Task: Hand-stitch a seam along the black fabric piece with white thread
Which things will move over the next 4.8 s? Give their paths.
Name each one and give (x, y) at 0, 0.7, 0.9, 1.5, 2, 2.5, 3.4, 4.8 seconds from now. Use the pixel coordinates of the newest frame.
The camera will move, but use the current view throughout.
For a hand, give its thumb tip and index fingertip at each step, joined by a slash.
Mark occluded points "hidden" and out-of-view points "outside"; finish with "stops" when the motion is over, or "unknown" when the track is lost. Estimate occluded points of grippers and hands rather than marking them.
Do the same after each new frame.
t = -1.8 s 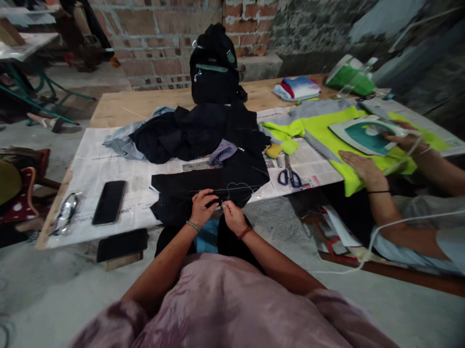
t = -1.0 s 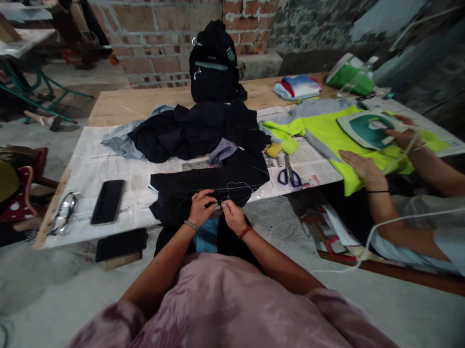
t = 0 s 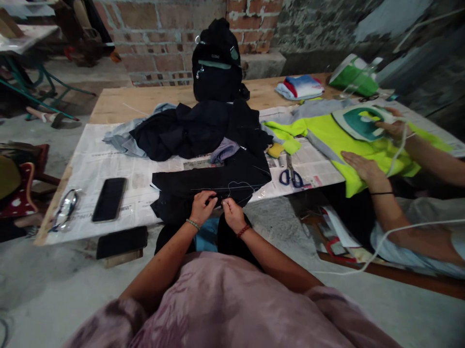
sewing needle with white thread: (222, 202) (221, 201) (221, 201) (220, 200) (218, 195) (220, 197) (215, 195) (218, 199)
right hand: (224, 203)/(221, 206) (223, 201)/(220, 204) (223, 203)/(220, 203) (223, 202)/(221, 207) (225, 190)/(222, 192) (221, 196)/(220, 195) (219, 195)/(215, 197) (219, 199)/(218, 201)

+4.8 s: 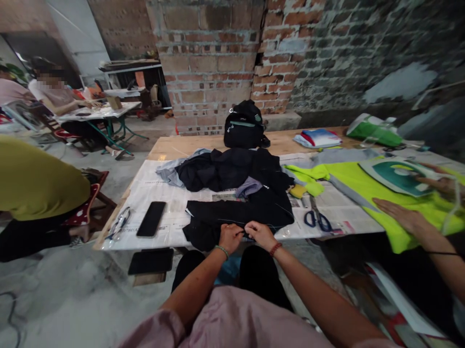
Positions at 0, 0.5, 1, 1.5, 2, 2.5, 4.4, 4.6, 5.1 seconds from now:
sewing needle with white thread: (245, 229) (243, 231) (245, 226) (245, 226) (245, 226) (249, 214) hidden (256, 198) (264, 213)
right hand: (246, 229)/(245, 231) (246, 228)/(246, 232) (246, 221)/(247, 224) (246, 221)/(247, 224) (245, 223)/(247, 226) (250, 210)/(251, 213) unknown

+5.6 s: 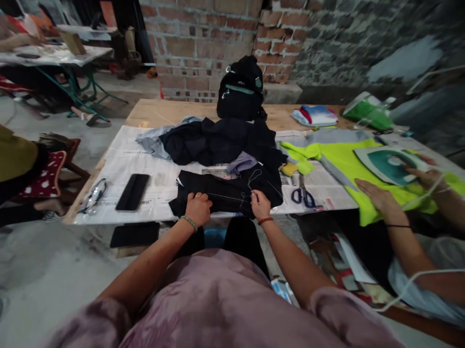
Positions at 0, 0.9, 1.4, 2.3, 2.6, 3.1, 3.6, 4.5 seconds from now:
sewing needle with white thread: (251, 192) (255, 189) (255, 190) (262, 185) (310, 144) (439, 50) (324, 135) (241, 197)
left hand: (209, 207)/(210, 209) (185, 204)/(195, 199) (237, 212)/(236, 207) (232, 207)/(234, 205) stops
right hand: (254, 195)/(251, 192) (258, 191)/(254, 189) (257, 192)/(254, 189) (264, 185)/(261, 184) (310, 145)/(309, 145) (416, 68)/(418, 59) unknown

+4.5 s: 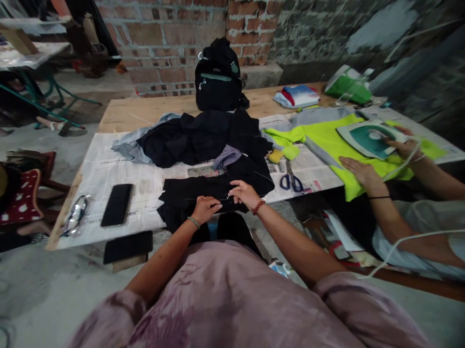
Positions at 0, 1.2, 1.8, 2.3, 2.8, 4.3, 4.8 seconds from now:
sewing needle with white thread: (229, 194) (225, 198) (223, 199) (223, 198) hidden (221, 197) (221, 200)
right hand: (230, 191)/(230, 185) (225, 195)/(226, 199) (223, 197)/(225, 200) (223, 199)/(226, 199) unknown

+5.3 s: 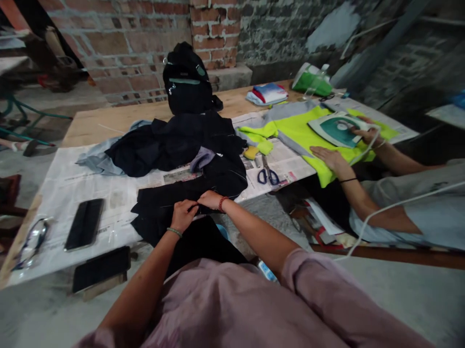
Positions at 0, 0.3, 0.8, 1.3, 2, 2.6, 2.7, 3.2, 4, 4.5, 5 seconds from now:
sewing needle with white thread: (198, 202) (198, 202) (198, 202) (199, 202) (200, 205) (202, 199) (205, 197) (200, 216) (196, 206) (201, 206) (201, 208)
right hand: (200, 202)/(202, 207) (199, 202)/(201, 207) (198, 201)/(201, 206) (199, 200)/(201, 205) (200, 203)/(201, 207) (202, 201)/(202, 201) (206, 200)/(204, 197) (200, 218)/(202, 221) (198, 206)/(197, 207) (203, 205)/(201, 206) (204, 208)/(201, 208)

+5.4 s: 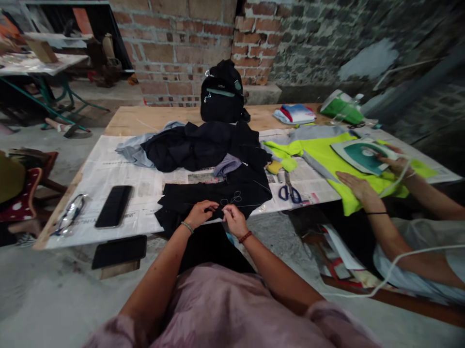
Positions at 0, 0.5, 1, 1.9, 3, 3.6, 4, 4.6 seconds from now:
left hand: (214, 211)/(219, 206) (216, 208)/(219, 207) (217, 210)/(220, 208) (214, 211)/(217, 211) (217, 210)/(219, 212) (204, 203)/(208, 200) (179, 205)/(181, 203) (215, 221)/(217, 223)

